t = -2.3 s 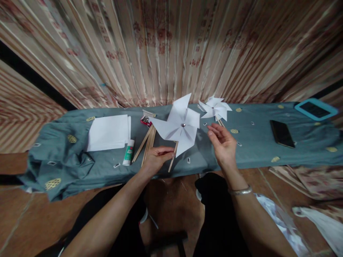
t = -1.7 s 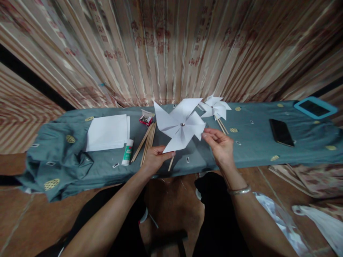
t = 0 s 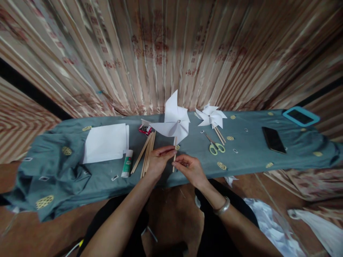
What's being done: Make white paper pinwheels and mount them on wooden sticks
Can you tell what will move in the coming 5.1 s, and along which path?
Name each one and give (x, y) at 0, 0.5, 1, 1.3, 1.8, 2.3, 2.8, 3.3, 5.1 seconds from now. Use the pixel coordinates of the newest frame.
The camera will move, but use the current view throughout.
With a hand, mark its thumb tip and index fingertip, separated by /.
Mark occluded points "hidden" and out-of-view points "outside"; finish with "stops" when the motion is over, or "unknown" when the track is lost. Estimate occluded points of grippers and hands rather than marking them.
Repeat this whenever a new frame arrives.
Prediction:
white paper pinwheel on a wooden stick: (177, 124) (233, 94) (229, 116) (228, 119) (227, 119) (229, 118) (237, 117) (231, 120) (231, 121)
left hand: (178, 150)/(176, 147) (174, 151)/(173, 148) (175, 152)/(174, 148) (175, 152)/(174, 149) (171, 154)/(172, 152) (173, 153)/(173, 151) (174, 153)/(174, 151) (172, 153)/(172, 151) (199, 204)/(200, 206)
right hand: (171, 164)/(174, 163) (226, 132)/(227, 133) (232, 137)/(235, 139) (232, 137)/(235, 138) (231, 139)/(237, 141) (234, 137)/(239, 139) (243, 136)/(248, 137) (237, 138)/(242, 138) (110, 156)/(110, 147)

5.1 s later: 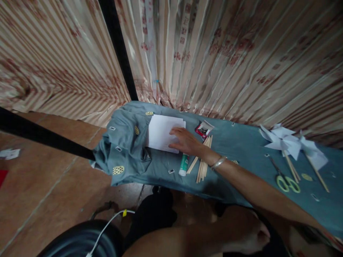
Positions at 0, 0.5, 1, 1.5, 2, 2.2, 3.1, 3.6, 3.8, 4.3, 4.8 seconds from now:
square sheet of white paper: (166, 132) (165, 131) (176, 130) (300, 152) (264, 174) (263, 175) (242, 167) (239, 166) (239, 166) (245, 168) (245, 170)
left hand: (269, 241)/(266, 243) (269, 243)/(261, 241) (261, 228)/(256, 231) (249, 187)/(252, 183) (236, 182)/(239, 180) (237, 181)/(238, 181) (238, 200)/(243, 180) (238, 201)/(240, 180) (236, 201)/(238, 180) (233, 199)/(238, 179) (217, 198)/(225, 182)
right hand: (170, 145)/(170, 136) (172, 141)/(173, 143) (187, 132)/(191, 136) (309, 167)/(303, 161) (252, 194)/(247, 182) (272, 189)/(266, 180) (242, 161)/(238, 160) (242, 161)/(238, 160) (242, 161)/(238, 158) (239, 175)/(246, 162) (262, 176)/(269, 164)

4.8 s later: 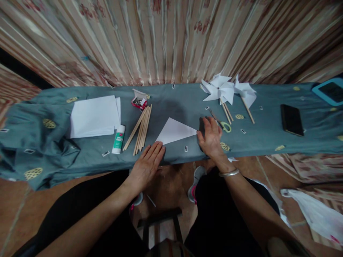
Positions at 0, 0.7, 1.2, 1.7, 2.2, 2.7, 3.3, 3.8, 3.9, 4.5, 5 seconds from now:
square sheet of white paper: (174, 131) (173, 132) (173, 132) (178, 128) (181, 125) (181, 130) (178, 140) (176, 141) (176, 141) (173, 141) (173, 140)
left hand: (160, 164)/(165, 148) (151, 169)/(158, 153) (154, 164)/(157, 145) (170, 148)/(165, 126) (175, 143)/(184, 133) (172, 141)/(176, 141) (171, 153)/(174, 152) (165, 148)/(164, 133) (169, 152)/(174, 138) (178, 166)/(180, 147) (178, 167)/(180, 147)
right hand: (199, 131)/(203, 118) (196, 131)/(200, 120) (188, 133)/(191, 123) (197, 128)/(196, 128) (186, 142)/(183, 141) (195, 146)/(184, 140) (195, 149)/(191, 149) (189, 141)/(190, 143) (189, 141)/(189, 142) (186, 138)/(187, 139) (187, 138)/(187, 139)

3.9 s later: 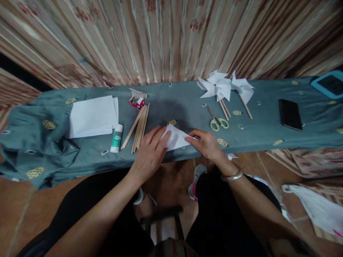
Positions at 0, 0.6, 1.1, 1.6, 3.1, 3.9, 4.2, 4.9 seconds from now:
square sheet of white paper: (174, 138) (171, 138) (170, 138) (170, 137) (172, 143) (168, 131) (169, 124) (173, 117)
left hand: (166, 149)/(170, 135) (176, 163)/(178, 144) (176, 164)/(178, 144) (175, 165)/(177, 146) (162, 152)/(158, 134) (161, 144)/(162, 127) (166, 140)/(159, 120) (159, 123)/(154, 123)
right hand: (186, 138)/(186, 139) (184, 135)/(185, 136) (184, 135)/(185, 136) (179, 144)/(178, 134) (184, 142)/(183, 133) (177, 143)/(176, 129) (180, 135)/(175, 133) (217, 122)/(215, 113)

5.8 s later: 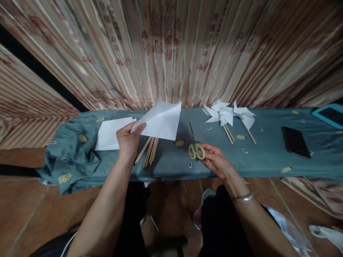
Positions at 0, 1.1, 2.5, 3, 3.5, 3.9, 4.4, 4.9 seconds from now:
square sheet of white paper: (161, 120) (168, 123) (168, 124) (173, 129) (173, 129) (176, 130) (178, 132) (179, 133)
scissors with light green handles: (195, 146) (186, 157) (185, 158) (186, 157) stops
left hand: (146, 125)/(144, 124) (154, 125)/(152, 125) (155, 127)/(152, 128) (158, 131)/(156, 130) (160, 131)/(157, 130) (162, 133)/(160, 131) (165, 135)/(162, 134) (167, 135)/(163, 134)
right hand: (197, 151)/(196, 147) (185, 165)/(178, 156) (183, 167)/(178, 158) (184, 165)/(179, 157) (183, 164)/(180, 157) (184, 163)/(182, 159) (184, 162)/(185, 160) (185, 162)/(184, 158)

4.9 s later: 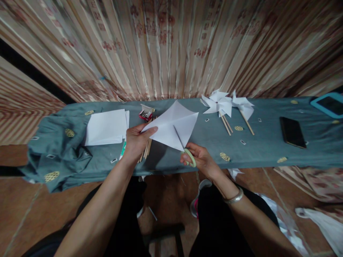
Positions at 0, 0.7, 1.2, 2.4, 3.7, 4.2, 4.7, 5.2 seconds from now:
square sheet of white paper: (174, 125) (174, 126) (169, 122) (187, 117) (156, 108) (164, 112) stops
scissors with light green handles: (184, 149) (184, 149) (184, 152) (207, 127) hidden (181, 155) stops
left hand: (161, 128)/(157, 127) (160, 128)/(157, 127) (155, 125)/(152, 124) (187, 148)/(177, 126) (159, 121)/(153, 118) (165, 125)/(160, 123) (166, 127)/(163, 126) (164, 126)/(160, 124)
right hand: (180, 156)/(180, 151) (180, 155)/(180, 151) (182, 159)/(179, 153) (197, 128)/(201, 123) unknown

